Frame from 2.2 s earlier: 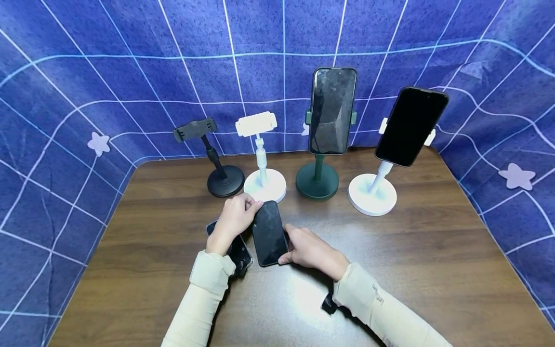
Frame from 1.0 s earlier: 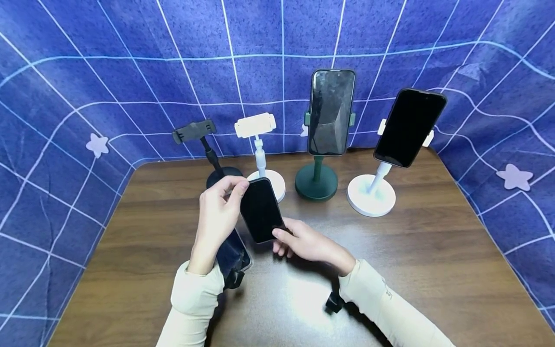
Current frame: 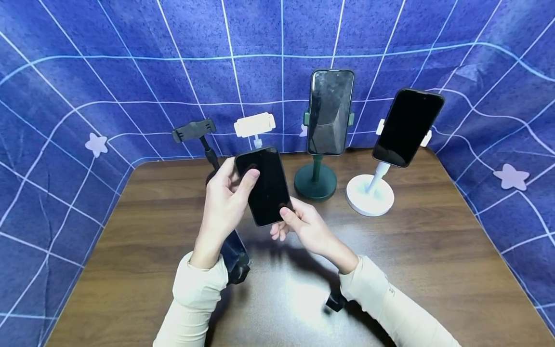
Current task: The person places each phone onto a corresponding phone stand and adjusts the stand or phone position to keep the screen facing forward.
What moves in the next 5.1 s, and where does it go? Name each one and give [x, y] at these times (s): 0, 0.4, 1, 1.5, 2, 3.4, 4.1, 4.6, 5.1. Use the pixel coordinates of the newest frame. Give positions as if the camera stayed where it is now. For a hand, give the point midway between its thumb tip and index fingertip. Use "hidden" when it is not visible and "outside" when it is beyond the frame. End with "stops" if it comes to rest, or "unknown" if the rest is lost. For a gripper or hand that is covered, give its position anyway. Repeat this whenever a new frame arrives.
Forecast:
black smartphone: [265, 186] [274, 162] [267, 155] [268, 137] [260, 127] [256, 126] [254, 126] stops
white phone stand: [258, 141] [258, 141] [258, 141] [258, 141] [258, 141] [263, 171] stops
left hand: [250, 168] [263, 179] [259, 172] [236, 154] [229, 136] [241, 122] [243, 123] [241, 126] [239, 127]
right hand: [269, 209] [274, 188] [275, 173] [274, 158] [263, 148] [270, 130] [261, 132] [271, 128] [267, 127]

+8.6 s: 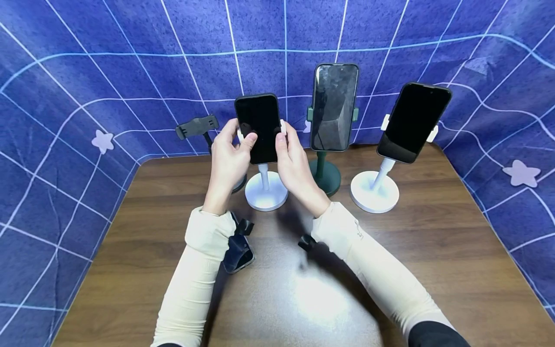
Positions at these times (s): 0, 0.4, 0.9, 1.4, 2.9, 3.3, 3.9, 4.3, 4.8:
left hand: [248, 128] [248, 130] [246, 131] [243, 138] [245, 143] [250, 157] [255, 155] [248, 165] [222, 163]
right hand: [274, 127] [274, 127] [273, 131] [272, 133] [271, 135] [270, 150] [272, 152] [273, 169] [252, 198]

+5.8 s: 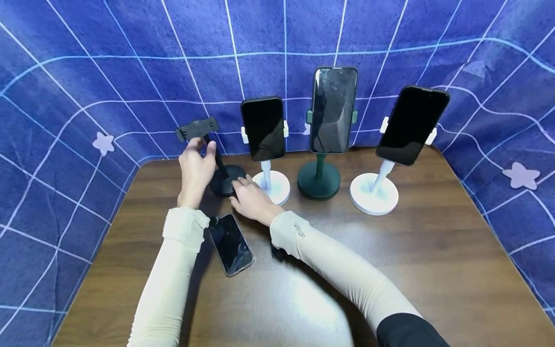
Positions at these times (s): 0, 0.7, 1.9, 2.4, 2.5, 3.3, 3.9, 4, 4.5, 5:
black phone stand: [217, 157] [216, 158] [208, 179] [211, 182] [212, 182] [210, 176] stops
left hand: [204, 141] [205, 141] [200, 161] [202, 166] [202, 166] [208, 180] [208, 230] [210, 230] [212, 233] [213, 235]
right hand: [228, 189] [229, 192] [227, 206] [229, 213] [229, 214] [230, 218] [241, 232] [242, 237] [249, 258] [246, 273]

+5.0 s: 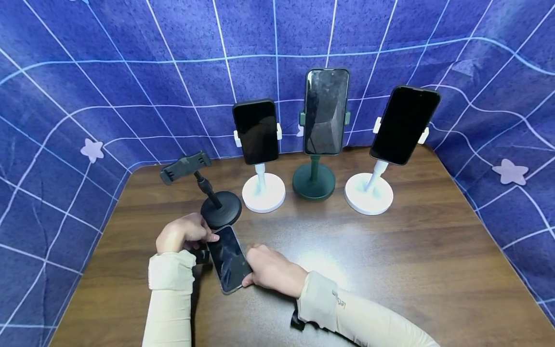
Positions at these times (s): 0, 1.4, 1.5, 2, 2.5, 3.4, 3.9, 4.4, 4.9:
smartphone in a clear case: [229, 259] [238, 231] [238, 228] [230, 212] [225, 200] [193, 165] [179, 159] [182, 160] [182, 163]
left hand: [207, 240] [220, 207] [221, 203] [205, 182] [191, 176] [143, 173] [153, 165] [170, 165] [168, 164]
right hand: [242, 278] [246, 244] [248, 240] [249, 228] [247, 220] [219, 194] [208, 187] [207, 188] [205, 190]

